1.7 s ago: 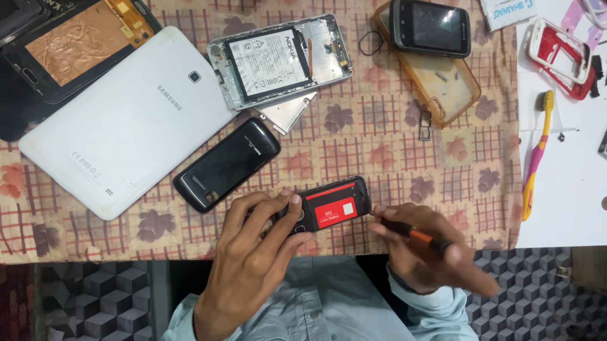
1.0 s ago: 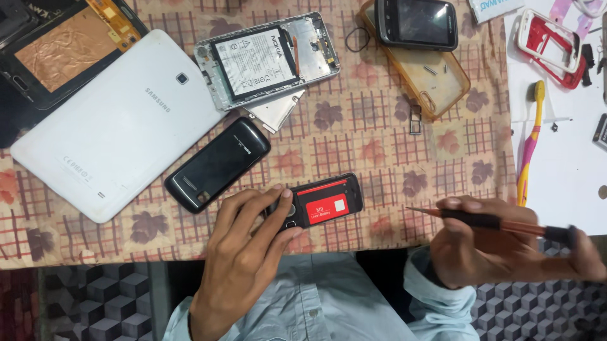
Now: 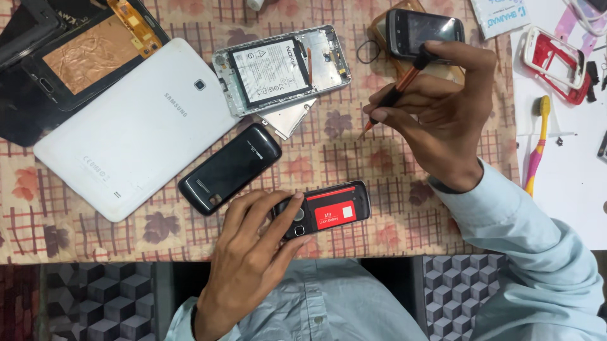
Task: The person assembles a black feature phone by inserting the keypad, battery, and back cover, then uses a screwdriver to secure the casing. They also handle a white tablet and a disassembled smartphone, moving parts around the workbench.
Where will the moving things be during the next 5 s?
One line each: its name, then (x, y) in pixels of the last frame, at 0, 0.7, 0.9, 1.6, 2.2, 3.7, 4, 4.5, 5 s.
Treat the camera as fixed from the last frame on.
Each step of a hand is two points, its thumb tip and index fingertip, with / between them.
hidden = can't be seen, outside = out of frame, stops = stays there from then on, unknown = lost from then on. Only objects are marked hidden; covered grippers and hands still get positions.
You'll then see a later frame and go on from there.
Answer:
orange and black screwdriver: (396, 91) (375, 102) (381, 102) (421, 176) (416, 177) (432, 213) (431, 218) (459, 198) (422, 174)
left hand: (304, 241)/(295, 199) (304, 243)/(295, 200) (306, 247)/(296, 201) (369, 259)/(366, 233) (365, 245)/(359, 237) (352, 241)/(351, 235) (356, 241)/(353, 236) (345, 241)/(333, 212) (322, 240)/(310, 202)
right hand: (379, 105)/(432, 56) (364, 118)/(402, 69) (366, 120)/(412, 65) (417, 192)/(469, 120) (413, 196)/(465, 125) (407, 227)/(493, 185) (407, 228)/(499, 188) (429, 199)/(524, 170) (408, 181)/(469, 162)

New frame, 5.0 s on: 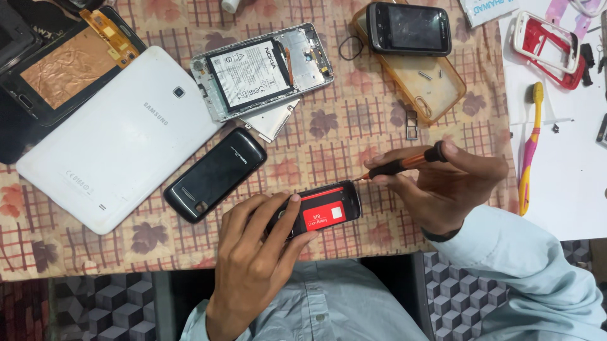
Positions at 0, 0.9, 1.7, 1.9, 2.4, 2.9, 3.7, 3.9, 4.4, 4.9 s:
orange and black screwdriver: (400, 166) (382, 184) (362, 184) (365, 190) (366, 192) (364, 185) (364, 182) (369, 183) (367, 179) (366, 188)
right hand: (390, 174)/(443, 151) (364, 189)/(399, 164) (347, 202)/(368, 180) (347, 194)/(371, 179) (339, 198)/(376, 185) (347, 203)/(376, 180) (346, 205)/(381, 174) (345, 195)/(383, 171) (347, 203)/(386, 171) (353, 202)/(376, 177)

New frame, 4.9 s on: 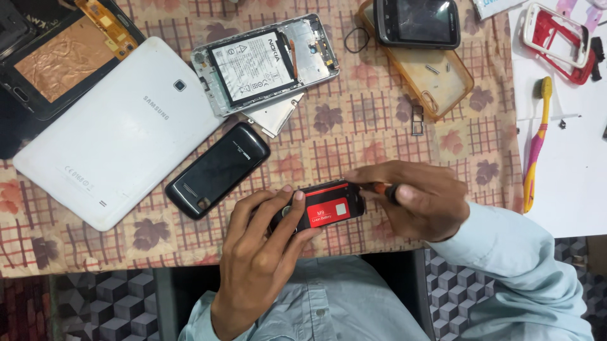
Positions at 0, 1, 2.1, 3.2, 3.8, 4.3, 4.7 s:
orange and black screwdriver: (377, 188) (380, 178) (381, 179) (455, 178) (466, 233) (441, 235) (440, 226)
left hand: (309, 234)/(298, 194) (309, 236)/(297, 194) (309, 234)/(297, 192) (308, 233)/(302, 189) (299, 238)/(319, 197) (313, 238)/(313, 188) (314, 241)/(311, 187)
right hand: (362, 200)/(391, 180) (360, 206)/(399, 173) (358, 198)/(401, 176) (424, 182)/(509, 172) (510, 249)/(447, 215) (417, 242)/(425, 211) (417, 232)/(433, 203)

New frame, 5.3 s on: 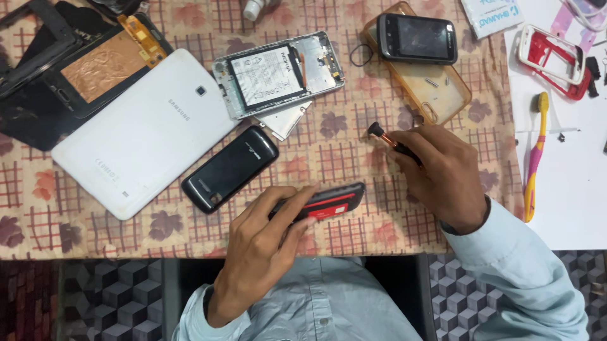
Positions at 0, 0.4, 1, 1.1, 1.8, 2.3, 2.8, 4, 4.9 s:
black feature phone: (318, 204) (320, 220) (341, 172) (340, 176) (329, 179) (336, 187) (331, 181) (331, 182) (338, 196)
black phone back cover: (230, 169) (230, 169) (234, 161) (236, 162) (256, 167) (337, 182) (331, 179) (330, 176) (335, 190)
left hand: (309, 222)/(312, 184) (305, 231)/(320, 213) (238, 193)/(219, 155) (237, 193)/(219, 156) (254, 202)/(234, 165) (332, 213)/(334, 161) (307, 207)/(299, 163) (288, 198)/(306, 166) (288, 206)/(302, 179)
right hand: (396, 157)/(396, 135) (352, 227)/(342, 199) (355, 188)/(349, 161) (355, 188)/(347, 163) (336, 204)/(330, 156) (355, 219)/(351, 174) (353, 208)/(344, 174) (357, 197)/(357, 168) (378, 190)/(370, 175)

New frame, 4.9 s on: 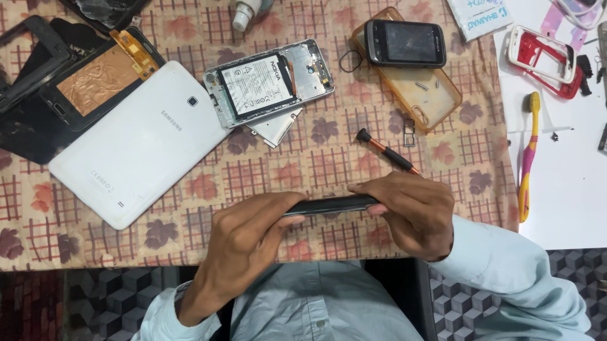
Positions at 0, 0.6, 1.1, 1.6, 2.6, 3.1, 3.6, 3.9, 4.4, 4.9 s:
black feature phone: (330, 206) (332, 202) (339, 236) (338, 214) (315, 220) (285, 232) (283, 219) (283, 232) (291, 266) (293, 240)
black phone back cover: (330, 201) hidden hidden (338, 214) (318, 220) hidden hidden hidden hidden hidden
left hand: (283, 217)/(296, 190) (321, 256)/(307, 198) (336, 261)/(307, 232) (302, 239)/(301, 164) (297, 230)/(290, 173) (245, 238)/(300, 184) (259, 227)/(272, 198) (266, 237)/(271, 216) (287, 278)/(287, 244) (258, 262)/(269, 225)
right hand: (369, 199)/(361, 185) (380, 181)/(362, 169) (359, 239)/(363, 210) (379, 212)/(347, 207) (321, 236)/(333, 216) (289, 270)/(320, 231) (313, 234)/(314, 213) (317, 238)/(317, 219) (322, 261)/(319, 240) (339, 241)/(324, 226)

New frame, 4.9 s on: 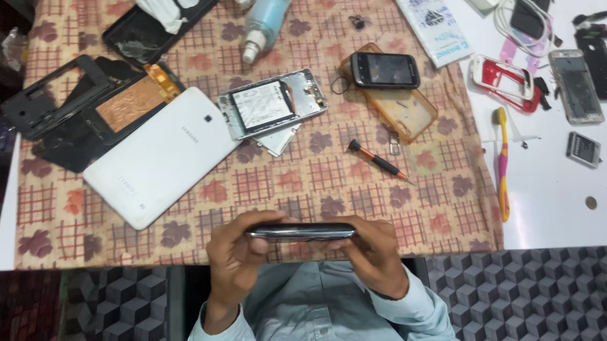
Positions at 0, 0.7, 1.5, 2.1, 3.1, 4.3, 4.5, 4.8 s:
black feature phone: (301, 231) (312, 223) (485, 141) (472, 111) (455, 107) (445, 108) stops
black phone back cover: hidden hidden (485, 141) (472, 111) (455, 107) (445, 108) stops
left hand: (271, 242)/(280, 216) (297, 231)/(292, 219) (250, 212)/(245, 199) (226, 202)/(218, 191) (199, 199)/(192, 192) (185, 192)/(127, 119) (187, 193)/(129, 120) (189, 194)/(130, 127)
right hand: (342, 238)/(328, 223) (324, 245)/(332, 206) (483, 164)/(486, 135) (490, 105)/(482, 90) (449, 129)/(471, 95) (441, 128)/(462, 104) stops

